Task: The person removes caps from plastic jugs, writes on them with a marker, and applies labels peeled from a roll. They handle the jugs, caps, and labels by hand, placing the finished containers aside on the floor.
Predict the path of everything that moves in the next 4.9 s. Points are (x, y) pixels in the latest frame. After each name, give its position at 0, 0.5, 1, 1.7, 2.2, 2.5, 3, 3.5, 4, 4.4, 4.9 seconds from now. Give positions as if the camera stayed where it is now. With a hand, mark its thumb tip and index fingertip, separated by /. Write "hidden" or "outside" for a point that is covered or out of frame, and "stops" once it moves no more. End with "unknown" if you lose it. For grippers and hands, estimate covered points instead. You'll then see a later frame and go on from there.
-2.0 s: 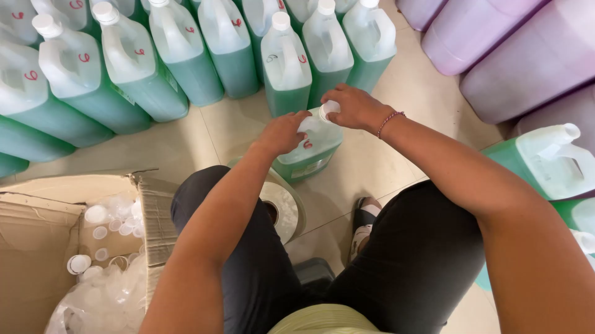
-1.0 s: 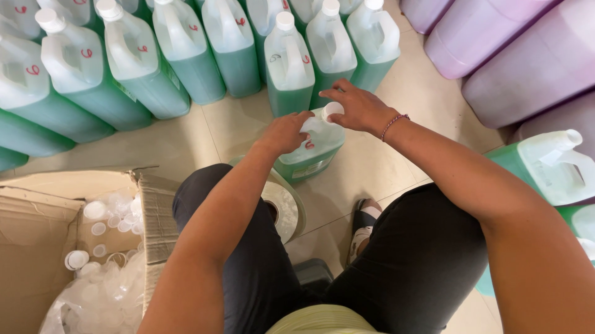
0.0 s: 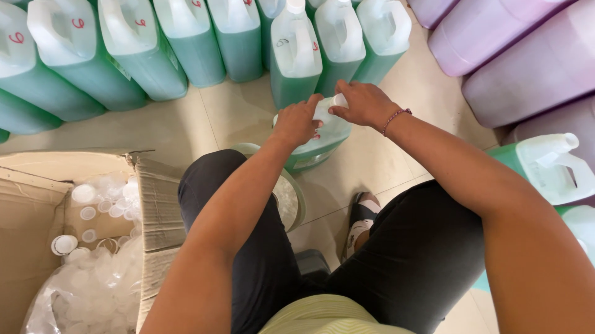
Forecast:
green jug with red mark: (314, 139) (320, 136) (320, 146) (326, 154) (301, 158) (296, 159) (293, 160) (301, 140) (320, 136) (321, 138) (326, 136)
white screw cap: (340, 101) (342, 98) (339, 100) (334, 104) (309, 108) (309, 112) (307, 119) (293, 94) (311, 97) stops
left hand: (321, 126)/(319, 99) (329, 128)/(315, 98) (350, 145)/(327, 115) (332, 130)/(323, 108) (297, 93)/(302, 86) (314, 107)/(316, 101) (312, 123)/(323, 125) (299, 91)/(299, 87) (318, 93)/(320, 86) (317, 97)/(314, 87) (323, 125)/(308, 82)
right hand: (330, 112)/(341, 92) (334, 108)/(350, 90) (337, 100)/(354, 94) (337, 93)/(344, 98) (296, 161)/(304, 146) (291, 170)/(295, 161) (289, 174)/(290, 168) (317, 140)/(315, 110) (339, 128)/(333, 110) (335, 131)/(331, 114) (311, 111)/(308, 85)

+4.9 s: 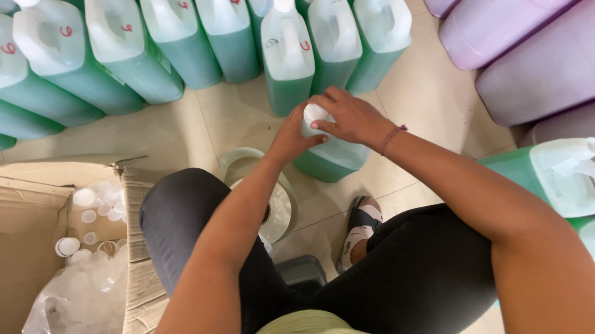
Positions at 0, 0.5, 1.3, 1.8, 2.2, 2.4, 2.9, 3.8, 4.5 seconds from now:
green jug with red mark: (331, 150) (329, 156) (329, 168) (325, 157) (309, 154) (299, 156) (255, 141) (233, 112) (227, 80)
white screw cap: (314, 114) (307, 115) (311, 123) (309, 113) (305, 120) (293, 121) (246, 102) (218, 67) (215, 34)
left hand: (328, 140)/(312, 99) (332, 141)/(310, 105) (325, 149)/(305, 116) (311, 145)/(294, 127) (346, 157)/(342, 142) (339, 160)/(329, 136) (306, 154)/(262, 133) (252, 142)/(216, 123) (240, 113)/(205, 92)
right hand: (316, 128)/(312, 103) (304, 115)/(316, 103) (300, 129)/(316, 113) (317, 136)/(335, 122) (309, 144)/(327, 132) (299, 141)/(317, 133) (252, 116)/(265, 109) (251, 97)/(254, 106) (239, 100)/(248, 97)

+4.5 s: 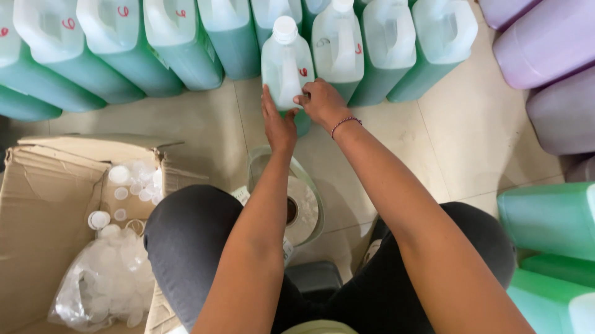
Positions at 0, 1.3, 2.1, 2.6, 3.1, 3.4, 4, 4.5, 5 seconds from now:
green jug with red mark: (286, 76) (285, 73) (289, 98) stops
strip of green and white labels: (242, 196) (242, 196) (228, 231) (232, 236) (235, 240) (240, 245) (243, 246) (278, 235) (278, 235)
left hand: (292, 112)/(263, 86) (251, 145)/(259, 126) (227, 147)/(233, 124) (224, 146)/(229, 122) (202, 120)/(181, 110) (182, 135)/(178, 107) (210, 144)/(210, 115) (238, 175)/(241, 154) (276, 160)/(283, 151)
right hand: (296, 99)/(304, 96) (307, 110)/(314, 83) (236, 205)/(237, 196) (240, 224)/(238, 214) (252, 219)/(250, 204) (260, 232)/(247, 212) (258, 231)/(254, 225) (291, 182)/(294, 181) (293, 169)/(296, 169)

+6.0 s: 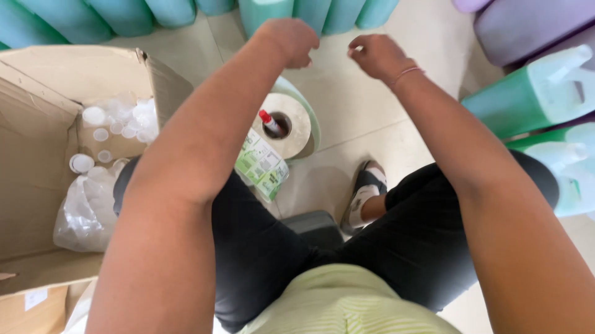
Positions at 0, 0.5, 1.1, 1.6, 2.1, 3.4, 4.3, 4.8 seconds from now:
uncapped green jug: (532, 97) (532, 97) (532, 97) (532, 97) (487, 96) (393, 24) (362, 22) (365, 23)
left hand: (307, 67)/(315, 51) (287, 102)/(290, 93) (248, 59)/(250, 34) (186, 69)/(174, 42) (193, 56)/(179, 32) (215, 61)/(204, 40) (217, 66)/(208, 47) (225, 65)/(217, 44)
right hand: (350, 52)/(352, 48) (527, 18)/(526, 19) (546, 90)/(553, 87) (533, 100)/(542, 95) (518, 96)/(527, 86) (427, 23)/(405, 15) (363, 15)/outside (377, 15)/outside

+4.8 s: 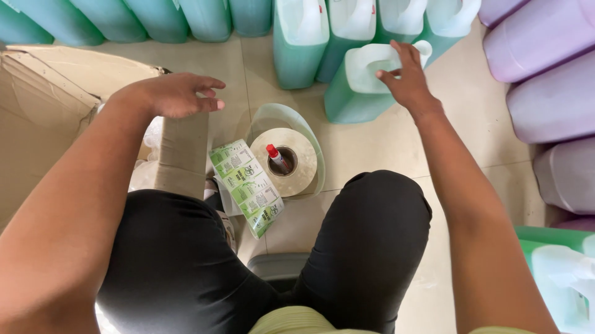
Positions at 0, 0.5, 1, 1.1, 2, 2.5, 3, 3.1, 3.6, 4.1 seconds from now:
uncapped green jug: (560, 283) (560, 283) (560, 284) (552, 290) (484, 217) (436, 146) (428, 144) (427, 145) (410, 135) (406, 126)
left hand: (223, 107)/(222, 84) (214, 113)/(210, 89) (216, 116)/(210, 90) (215, 114)/(210, 88) (229, 106)/(225, 82) (237, 108)/(235, 84) (218, 104)/(215, 80) stops

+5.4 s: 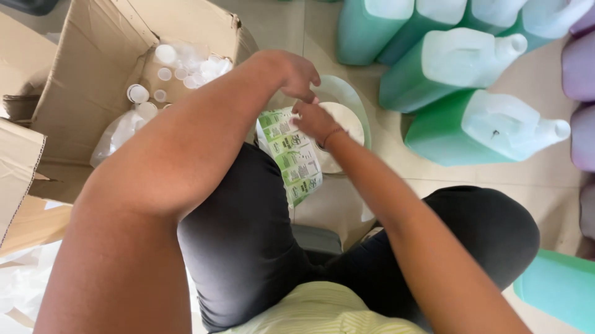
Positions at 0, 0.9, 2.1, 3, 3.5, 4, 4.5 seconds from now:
strip of green and white labels: (291, 155) (302, 128) (311, 73) (352, 71) (353, 70) (339, 77) (335, 80)
left hand: (313, 103)/(313, 85) (302, 89)/(281, 79) outside (342, 15)/(340, 16) (334, 7)/(334, 14) (326, 5)/(325, 11) (327, 13)/(328, 17)
right hand: (293, 118)/(295, 110) (313, 87)/(308, 68) (335, 108)/(326, 112) (366, 17)/(376, 1) (366, 22)/(374, 3) (337, 32)/(345, 10) (336, 35)/(343, 14)

